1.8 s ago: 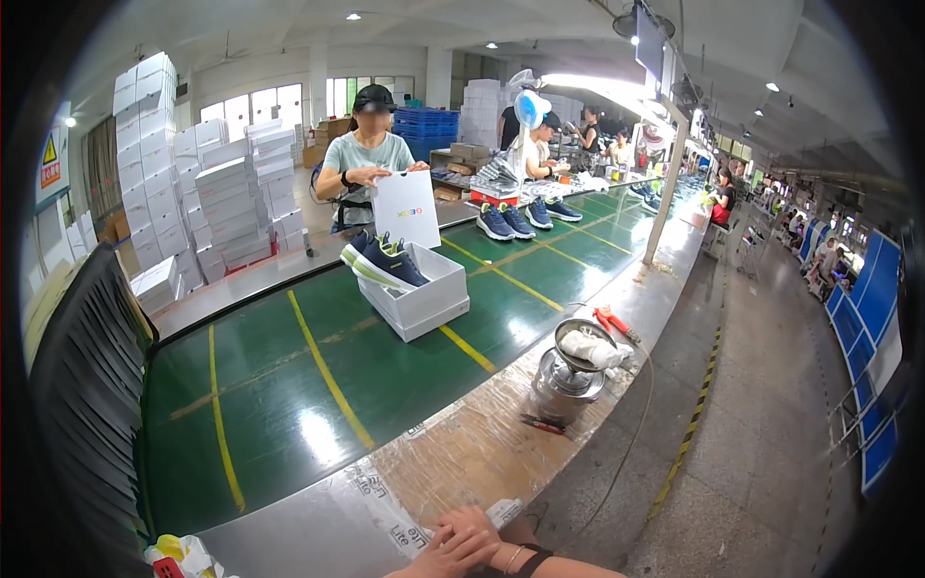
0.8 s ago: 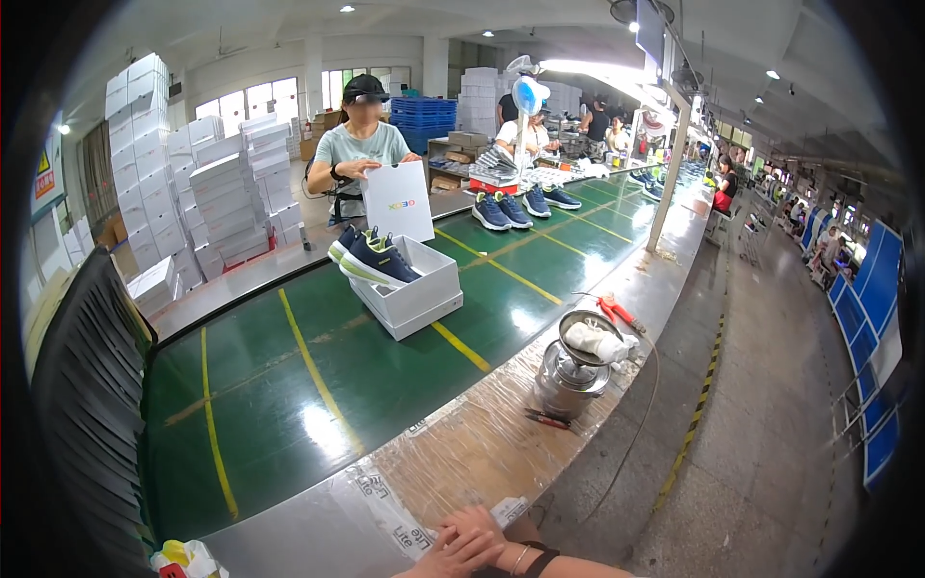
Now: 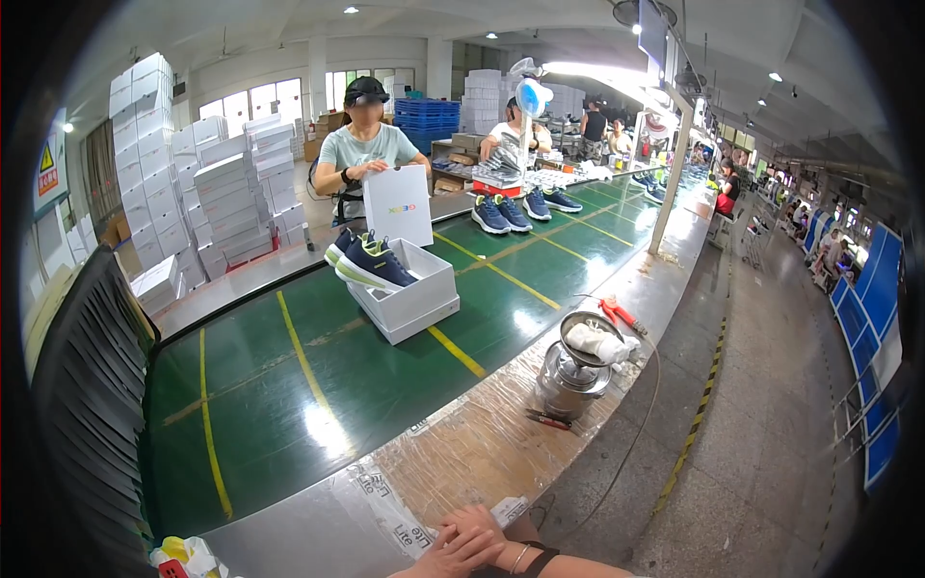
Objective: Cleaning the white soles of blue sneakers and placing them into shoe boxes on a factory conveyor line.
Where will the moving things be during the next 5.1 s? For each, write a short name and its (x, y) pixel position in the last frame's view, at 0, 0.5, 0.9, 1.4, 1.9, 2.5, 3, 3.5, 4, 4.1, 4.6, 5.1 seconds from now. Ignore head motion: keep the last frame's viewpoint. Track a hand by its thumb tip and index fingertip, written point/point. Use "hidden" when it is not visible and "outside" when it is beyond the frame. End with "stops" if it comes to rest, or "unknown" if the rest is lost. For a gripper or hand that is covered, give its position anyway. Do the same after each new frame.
open white shoe box: (405, 296) (405, 296) (405, 296) (405, 296) (405, 296) (405, 296) (405, 296) (391, 278) (379, 315) (381, 320) (368, 347) (368, 347)
right hand: (446, 533)/(441, 528) (446, 536)/(441, 529) (453, 537)/(447, 530) (604, 347)/(604, 330) (597, 354)/(591, 344) (596, 348)/(587, 340) (600, 348)/(591, 342) (608, 358)/(597, 344) (612, 355)/(601, 341) (616, 356)/(606, 342) (616, 358)/(604, 343) (608, 353)/(597, 339)

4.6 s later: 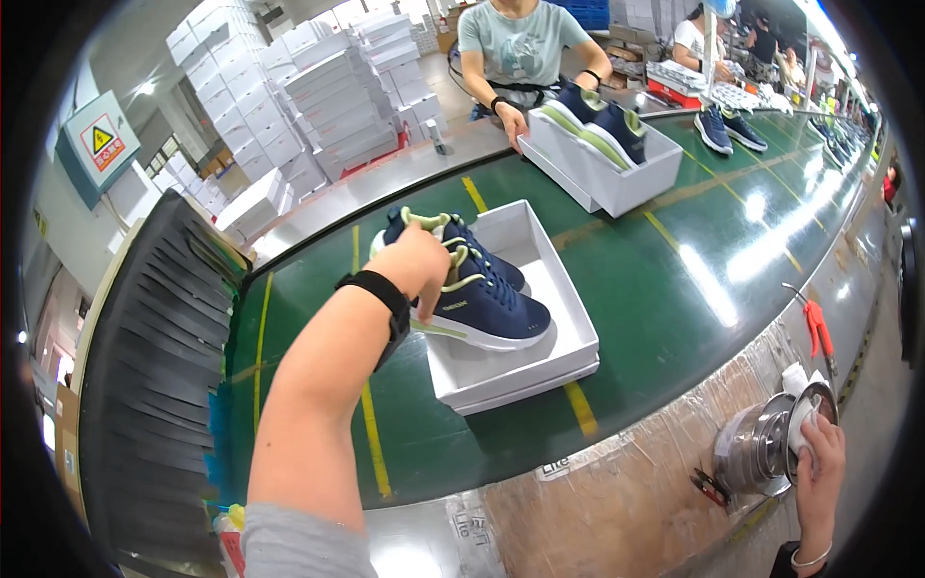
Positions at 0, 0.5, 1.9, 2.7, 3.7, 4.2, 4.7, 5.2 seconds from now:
white cleaning cloth: (802, 420) (796, 418) (583, 465) (574, 530) (526, 517) (619, 472) outside (583, 515)
navy sneaker with white and green sole: (480, 308) (483, 307) (520, 559) (523, 555) (529, 559) (538, 554) (534, 546) (531, 549)
left hand: (420, 327)/(421, 279) (425, 305)/(421, 288) (464, 527)/(491, 538) (465, 525)/(499, 532) (479, 530)/(508, 539) (493, 525)/(513, 536) stops
right hand: (810, 458)/(810, 430) (807, 451)/(807, 426) (597, 504)/(588, 481) (604, 557)/(592, 542) (556, 557)/(533, 539) (616, 509)/(603, 492) outside (602, 558)/(586, 546)

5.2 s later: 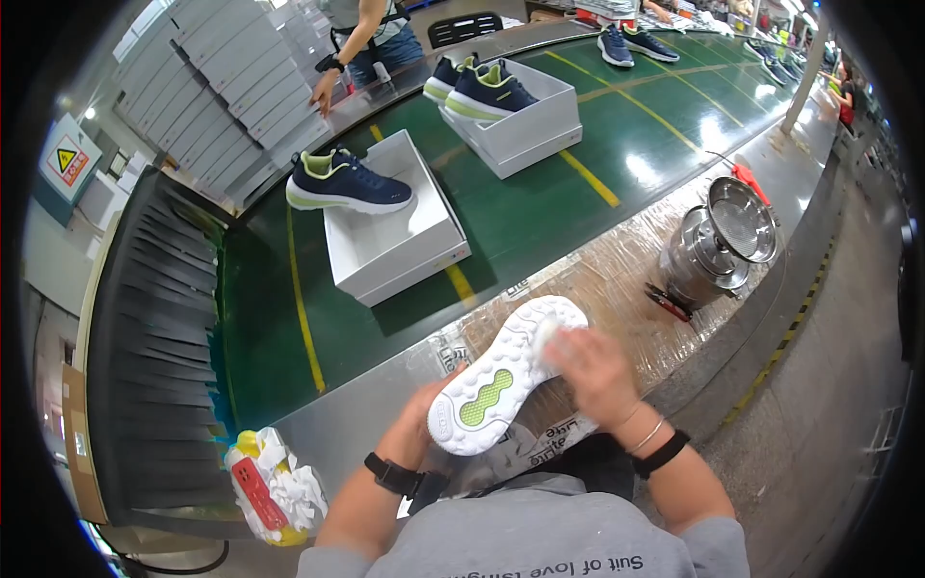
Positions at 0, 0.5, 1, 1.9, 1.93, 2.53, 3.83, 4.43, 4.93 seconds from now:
white cleaning cloth: (548, 340) (619, 314) (586, 330) (580, 343) (578, 342) (594, 340) (553, 299) (574, 314) (553, 306)
navy sneaker with white and green sole: (506, 374) (468, 351) (380, 336) (324, 256) stops
navy sneaker with white and green sole: (347, 185) (347, 185) (347, 185) (331, 193) (333, 194) (318, 141) (504, 394) (503, 386) (516, 372)
left hand: (463, 363)/(492, 375) (409, 349)/(437, 355) (317, 343)/(335, 348) (325, 201)/(319, 203) (319, 190)/(314, 191) (296, 161)/(278, 172) (461, 382)/(475, 403) (455, 383)/(477, 394) (480, 354)/(499, 368)
right hand: (575, 368)/(555, 353) (636, 333)/(628, 308) (606, 348)/(595, 325) (597, 352)/(591, 334) (598, 351)/(590, 332) (614, 355)/(607, 331) (565, 322)/(553, 301) (586, 342)/(572, 319) (573, 338)/(554, 313)

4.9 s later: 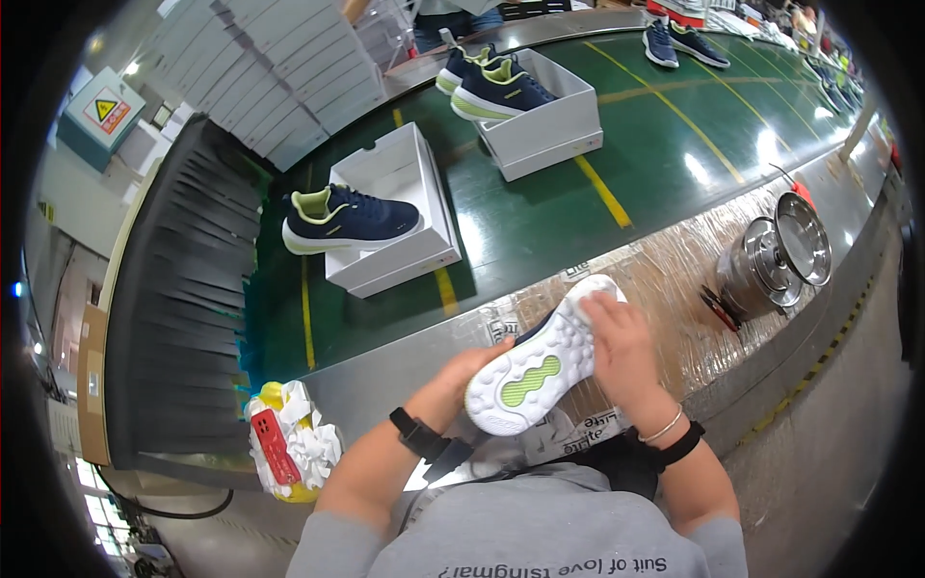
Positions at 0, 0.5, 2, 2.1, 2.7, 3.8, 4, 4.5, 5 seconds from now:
white cleaning cloth: (591, 295) (598, 420) (615, 352) (610, 358) (606, 361) (646, 349) (652, 337) (642, 305) (633, 283)
navy sneaker with white and green sole: (542, 360) (554, 335) (550, 320) (537, 307) (322, 173) (312, 215) stops
navy sneaker with white and green sole: (502, 91) (502, 91) (502, 91) (502, 91) (502, 91) (468, 95) (526, 242) (563, 362) (562, 360)
left hand: (507, 336)/(525, 354) (520, 319)/(538, 338) (505, 288)/(517, 310) (494, 276)/(503, 297) (304, 184)/(308, 182) (451, 112)/(425, 114) (481, 212)/(483, 241) (522, 342)/(535, 365) (517, 341)/(526, 368)
right hand: (607, 331)/(592, 302) (616, 449)/(588, 439) (634, 365)/(624, 342) (632, 368)/(622, 345) (623, 368)/(617, 346) (660, 363)/(656, 339) (664, 358)/(664, 330) (642, 337)/(634, 310) (631, 309)/(621, 282)

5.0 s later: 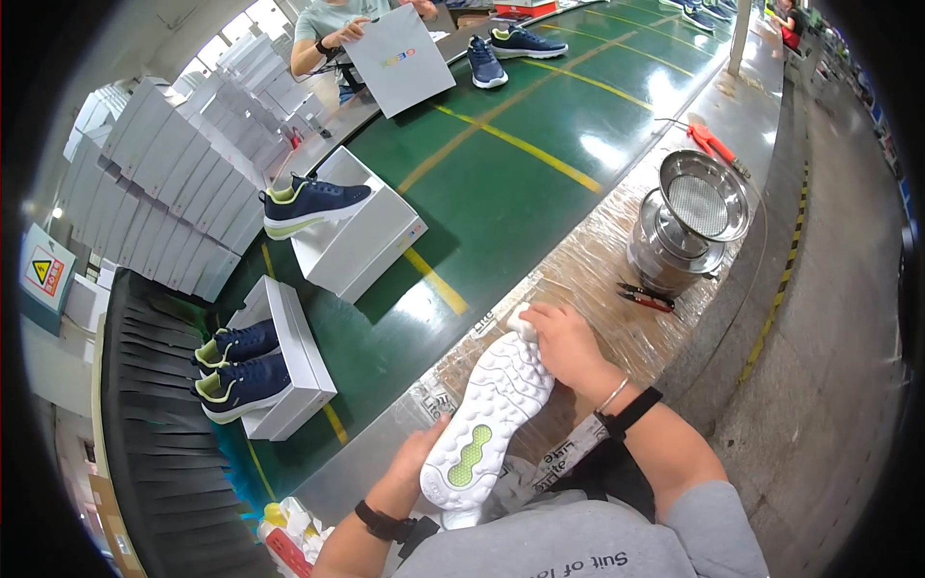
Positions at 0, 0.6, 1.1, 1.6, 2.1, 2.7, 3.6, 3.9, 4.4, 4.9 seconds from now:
white cleaning cloth: (522, 321) (454, 400) (534, 338) (525, 320) (426, 440) (429, 461) (454, 456) (559, 424) (589, 330) (707, 188)
navy sneaker with white and green sole: (487, 418) (483, 418) (468, 414) (474, 398) (484, 390) (505, 392) (520, 380) (517, 365) (524, 366) (526, 365)
left hand: (440, 414)/(462, 433) (431, 419)/(456, 434) (438, 414)/(461, 421) (436, 409)/(454, 410) (446, 395)/(473, 400) (461, 375)/(491, 385) (487, 368)/(509, 384) (480, 362)/(504, 371) (481, 364)/(507, 372) (470, 386)/(490, 382)
right hand: (531, 346)/(509, 326) (488, 432)/(456, 417) (550, 368)/(532, 346) (537, 338)/(517, 319) (470, 457)/(431, 454) (478, 481)/(438, 477) (505, 476)/(467, 470) (595, 449)/(563, 445) (630, 350)/(599, 326) (719, 195)/(709, 180)

